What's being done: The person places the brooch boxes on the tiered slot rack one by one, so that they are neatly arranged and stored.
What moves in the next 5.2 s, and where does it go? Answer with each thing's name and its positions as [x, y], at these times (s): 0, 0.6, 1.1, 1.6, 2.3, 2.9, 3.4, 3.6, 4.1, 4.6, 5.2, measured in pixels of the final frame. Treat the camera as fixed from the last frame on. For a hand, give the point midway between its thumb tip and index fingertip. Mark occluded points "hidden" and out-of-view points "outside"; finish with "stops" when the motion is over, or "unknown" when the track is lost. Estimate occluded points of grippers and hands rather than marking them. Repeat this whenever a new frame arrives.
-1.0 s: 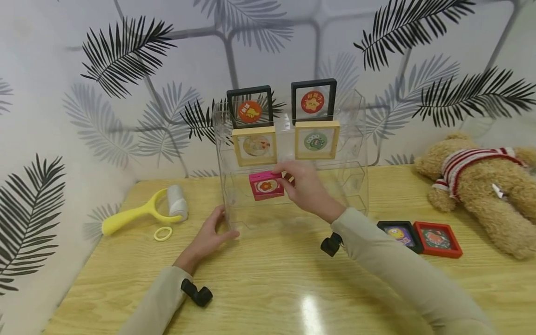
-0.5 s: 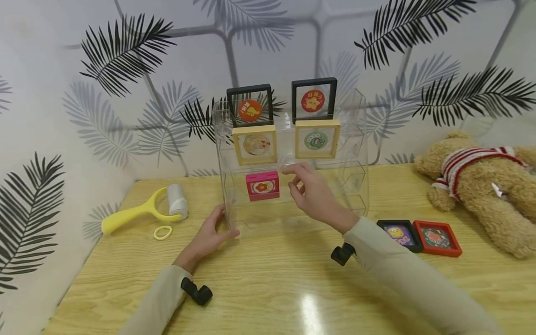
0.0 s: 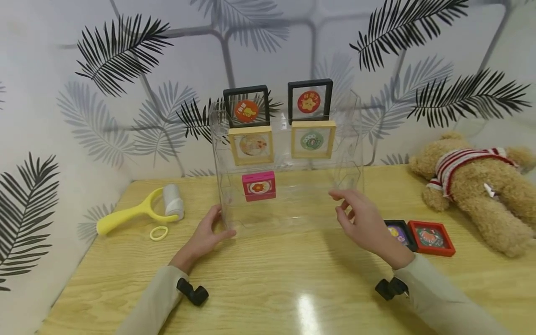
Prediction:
black box with purple and yellow brooch: [396, 234] [396, 234] [393, 235] [390, 216] [397, 185] [364, 175] [328, 165] [318, 167] [311, 182] stops
right hand: [329, 199] [370, 216] [387, 231] [384, 214] [396, 184] [371, 174] [338, 166] [328, 165] [319, 172] [335, 174] [376, 187]

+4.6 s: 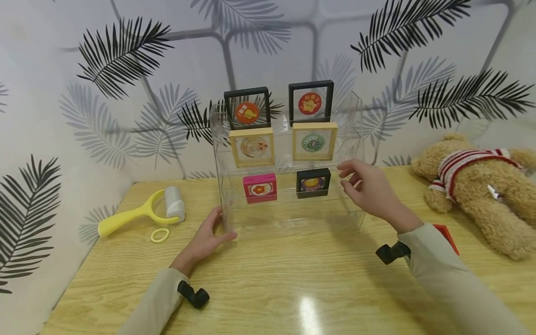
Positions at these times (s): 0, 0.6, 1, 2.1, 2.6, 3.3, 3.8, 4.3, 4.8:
red brooch box: [443, 238] [443, 238] [443, 238] [434, 241] [421, 238] [405, 219] [364, 211] [315, 212] [278, 213]
right hand: [336, 175] [377, 189] [398, 210] [424, 235] [413, 234] [400, 217] [369, 206] [325, 206] [289, 206]

